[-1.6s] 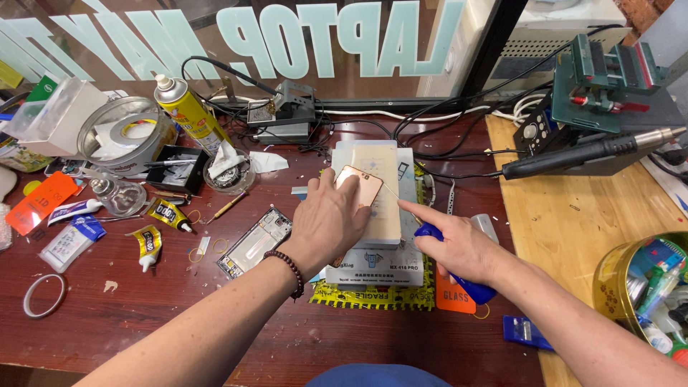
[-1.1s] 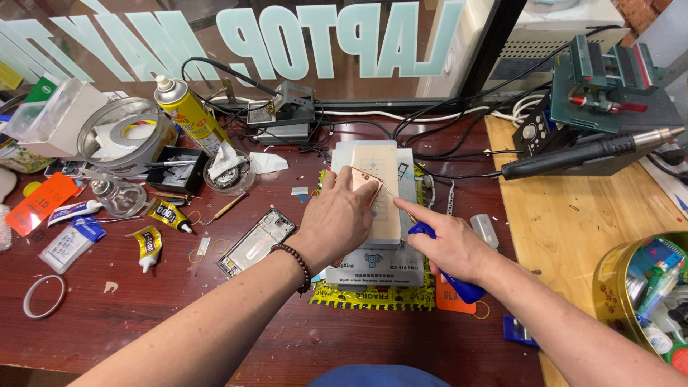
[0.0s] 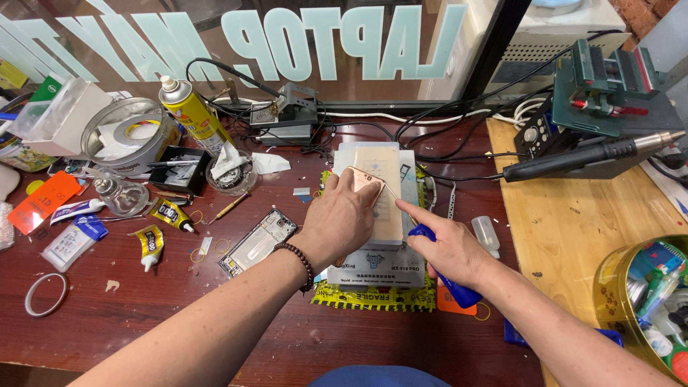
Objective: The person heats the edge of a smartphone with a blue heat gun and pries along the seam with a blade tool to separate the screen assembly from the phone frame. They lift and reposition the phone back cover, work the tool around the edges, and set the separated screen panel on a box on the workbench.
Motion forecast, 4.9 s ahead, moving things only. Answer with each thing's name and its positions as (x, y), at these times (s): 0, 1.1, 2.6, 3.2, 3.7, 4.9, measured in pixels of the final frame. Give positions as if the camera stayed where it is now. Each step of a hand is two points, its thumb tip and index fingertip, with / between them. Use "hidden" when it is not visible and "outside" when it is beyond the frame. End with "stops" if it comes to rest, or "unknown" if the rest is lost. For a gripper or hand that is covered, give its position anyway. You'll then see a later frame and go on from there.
copper-backed phone screen panel: (360, 187) (365, 191) (349, 209) (378, 208) (387, 199) (386, 201)
blue handheld tool with thin metal tip: (448, 275) (446, 261) (451, 237) (458, 254) (448, 265) (454, 262)
left hand: (367, 212)/(378, 187) (369, 212)/(355, 194) (340, 190)/(344, 176) (368, 187)/(368, 181) (385, 226)/(375, 213) (386, 227)/(371, 216)
right hand: (408, 240)/(396, 201) (405, 234)/(387, 197) (408, 214)/(392, 168) (420, 226)/(405, 182) (408, 241)/(389, 203) (414, 235)/(398, 199)

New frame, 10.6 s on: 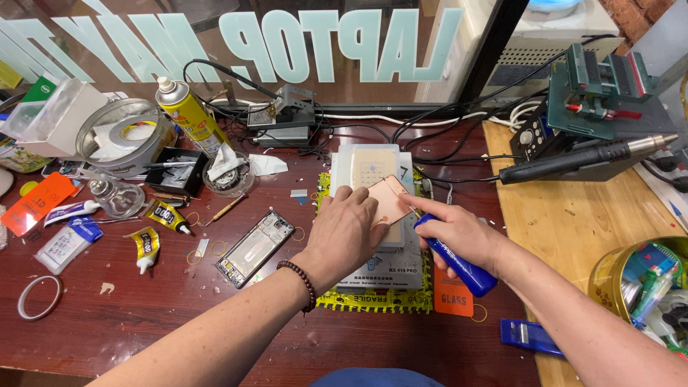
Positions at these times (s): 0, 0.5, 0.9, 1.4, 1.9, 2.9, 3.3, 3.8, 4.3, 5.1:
copper-backed phone screen panel: (384, 204) (386, 203) (382, 203) (385, 197) (385, 199) (386, 202) (385, 197) (351, 206) stops
blue handheld tool with thin metal tip: (457, 259) (456, 258) (448, 262) (445, 263) (445, 264) (444, 264) (462, 258) (404, 249) (372, 241) (366, 257)
left hand: (384, 228)/(369, 217) (383, 228)/(369, 218) (383, 229)/(369, 217) (385, 229)/(372, 216) (385, 229)/(371, 214) (383, 229)/(371, 211) (385, 217)/(371, 198) (336, 147)/(340, 147) (313, 150)/(321, 146) (297, 164)/(309, 156)
right hand: (417, 230)/(401, 196) (417, 230)/(402, 197) (408, 234)/(392, 202) (405, 237)/(387, 204) (406, 238)/(387, 204) (405, 238)/(388, 203) (423, 230)/(403, 191) (369, 211)/(352, 175) (333, 194)/(320, 176) (320, 234)/(317, 188)

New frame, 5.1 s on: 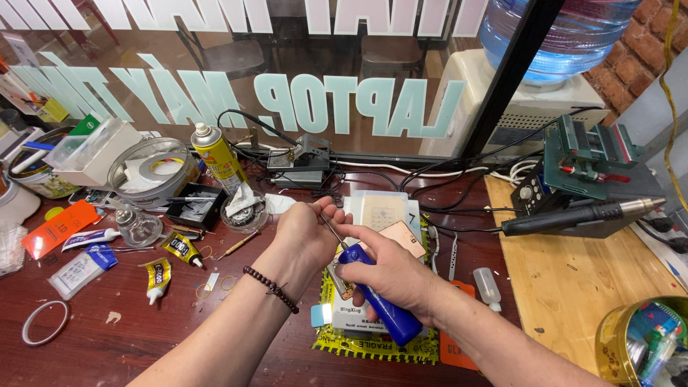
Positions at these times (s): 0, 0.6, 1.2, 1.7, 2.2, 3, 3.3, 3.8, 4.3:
copper-backed phone screen panel: (387, 243) (387, 243) (387, 243) (387, 243) (387, 243) (413, 249) (418, 246) (417, 247) (412, 250)
blue handheld tool with thin metal tip: (380, 296) (368, 302) (408, 309) (440, 277) (469, 276) (459, 312) stops
left hand: (316, 206)/(327, 199) (313, 202)/(317, 194) (250, 182)/(259, 178) (275, 235)/(280, 234) (280, 260)/(278, 247) (414, 280)/(392, 247) (414, 277)/(392, 249) (413, 277)/(392, 250) (410, 270)/(392, 249)
right hand: (340, 272)/(336, 229) (328, 278)/(321, 241) (369, 263)/(355, 236) (434, 223)/(392, 205) (442, 236)/(435, 212) (420, 280)/(409, 247) stops

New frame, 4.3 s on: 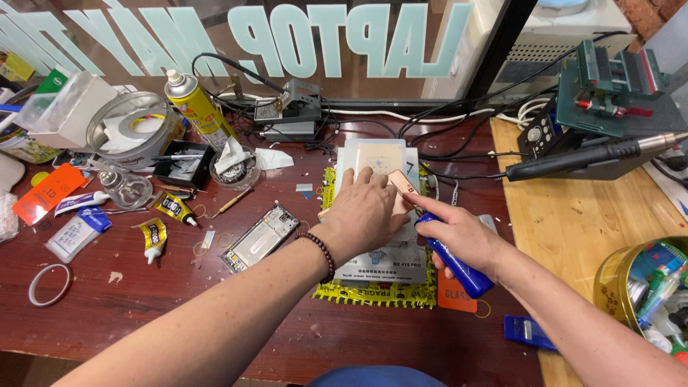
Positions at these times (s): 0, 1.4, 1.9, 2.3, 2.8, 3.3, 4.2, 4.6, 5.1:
copper-backed phone screen panel: (398, 193) (403, 199) (403, 198) (404, 196) (403, 197) (402, 199) (404, 200) (375, 209) (357, 210)
blue handheld tool with thin metal tip: (455, 259) (455, 258) (456, 257) (457, 256) (456, 256) (456, 257) (465, 255) (474, 252) (448, 265)
left hand: (406, 220)/(387, 199) (406, 227)/(387, 203) (404, 227)/(386, 202) (404, 227)/(387, 203) (403, 227)/(386, 204) (404, 227)/(387, 203) (401, 221)/(384, 197) (314, 205)/(322, 221) (322, 213)/(332, 216)
right hand: (417, 228)/(407, 195) (418, 225)/(407, 195) (420, 224)/(408, 194) (420, 224)/(410, 194) (420, 222)/(410, 192) (420, 224)/(410, 193) (433, 222)/(420, 192) (439, 220)/(425, 183) (401, 239)/(390, 198)

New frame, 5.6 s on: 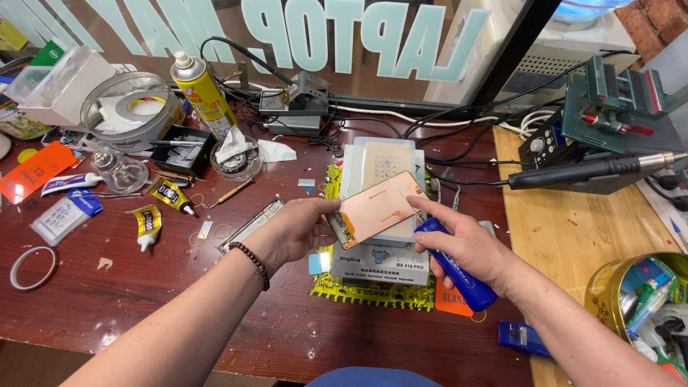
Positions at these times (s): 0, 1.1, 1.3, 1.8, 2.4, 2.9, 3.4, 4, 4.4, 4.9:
copper-backed phone screen panel: (375, 210) (371, 178) (373, 181) (381, 200) (378, 183) stops
blue handheld tool with thin metal tip: (456, 268) (475, 246) (475, 247) (472, 276) (472, 284) (468, 281) (469, 283) (469, 282) (472, 286) (473, 289)
left hand: (336, 202)/(340, 210) (337, 199)/(343, 200) (342, 201)/(345, 203) (340, 211)/(343, 210) (399, 229)/(386, 211) (396, 236)/(382, 215) stops
right hand: (415, 237)/(408, 200) (458, 208)/(451, 186) (456, 209)/(452, 185) (432, 245)/(421, 203) (429, 256)/(411, 219) (427, 250)/(411, 215) (425, 252)/(408, 216) (426, 250)/(410, 215) (429, 254)/(413, 216) (433, 256)/(416, 218)

